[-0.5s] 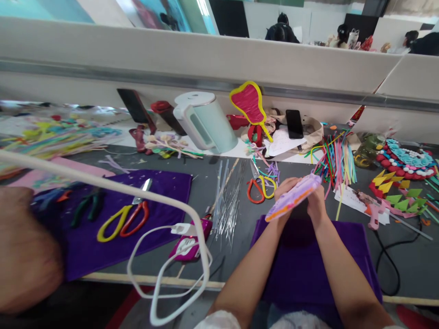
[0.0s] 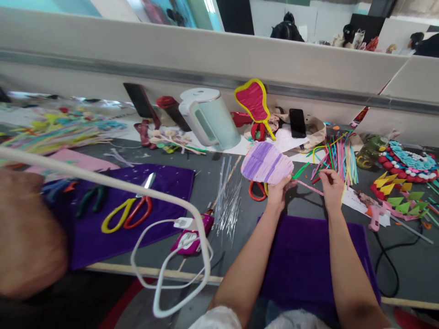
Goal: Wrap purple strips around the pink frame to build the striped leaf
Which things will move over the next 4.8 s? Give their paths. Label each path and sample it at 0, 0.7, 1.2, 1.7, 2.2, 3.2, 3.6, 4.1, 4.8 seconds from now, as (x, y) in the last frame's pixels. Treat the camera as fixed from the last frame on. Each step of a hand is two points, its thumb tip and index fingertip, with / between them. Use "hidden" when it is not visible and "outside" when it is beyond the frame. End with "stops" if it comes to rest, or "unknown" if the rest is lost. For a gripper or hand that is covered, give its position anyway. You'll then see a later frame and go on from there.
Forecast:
purple striped pipe-cleaner leaf: (267, 164) (273, 164) (274, 165) (275, 164) (272, 162) (277, 164) (279, 165) (277, 164) (277, 161)
green pipe cleaner: (300, 172) (306, 177) (302, 177) (303, 178) (300, 185) (300, 182) stops
left hand: (292, 177)/(289, 171) (300, 181)/(296, 174) (298, 180)/(294, 174) (300, 182)/(296, 177) (298, 181)/(294, 175) (303, 188)/(301, 178) stops
right hand: (322, 174)/(320, 172) (303, 180)/(305, 185) (304, 184)/(296, 181) (303, 184)/(301, 186) (301, 186)/(295, 187) (303, 181)/(302, 182) (304, 181)/(302, 184) stops

